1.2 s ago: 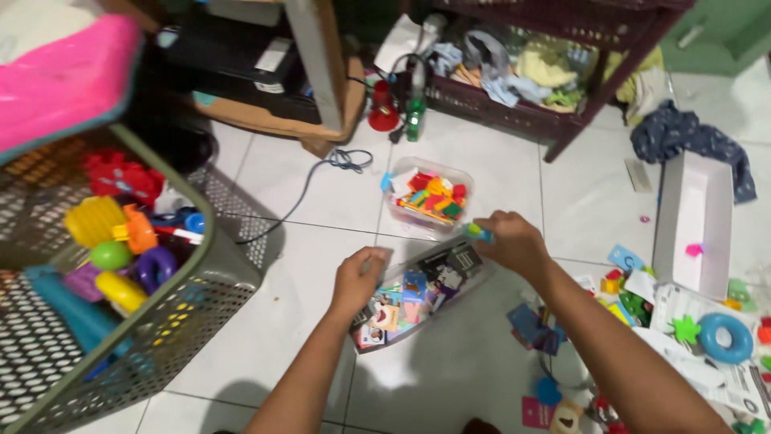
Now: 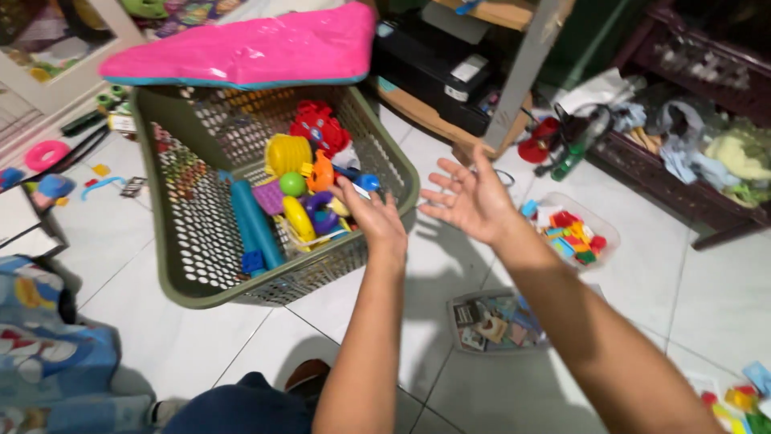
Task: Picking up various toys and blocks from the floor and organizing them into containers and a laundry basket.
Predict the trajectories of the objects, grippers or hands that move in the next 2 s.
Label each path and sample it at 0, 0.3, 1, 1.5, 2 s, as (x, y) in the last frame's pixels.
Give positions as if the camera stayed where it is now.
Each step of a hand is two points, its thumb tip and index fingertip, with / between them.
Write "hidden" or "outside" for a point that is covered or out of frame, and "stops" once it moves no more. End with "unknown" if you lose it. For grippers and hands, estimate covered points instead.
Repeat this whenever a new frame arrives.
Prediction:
long box of picture cards: (512, 322) (512, 322) (553, 316) (589, 323) (589, 323)
blue plastic ring: outside outside outside (766, 428) (661, 373)
green spiky toy: outside outside outside (721, 419) (716, 409)
left hand: (341, 184)/(331, 187) (451, 192)/(444, 171) (644, 334)/(633, 314) (667, 389)/(675, 361) (658, 384)/(656, 347)
right hand: (479, 145)/(437, 163) (683, 202)/(609, 211) outside outside/(758, 430) outside/(769, 431)

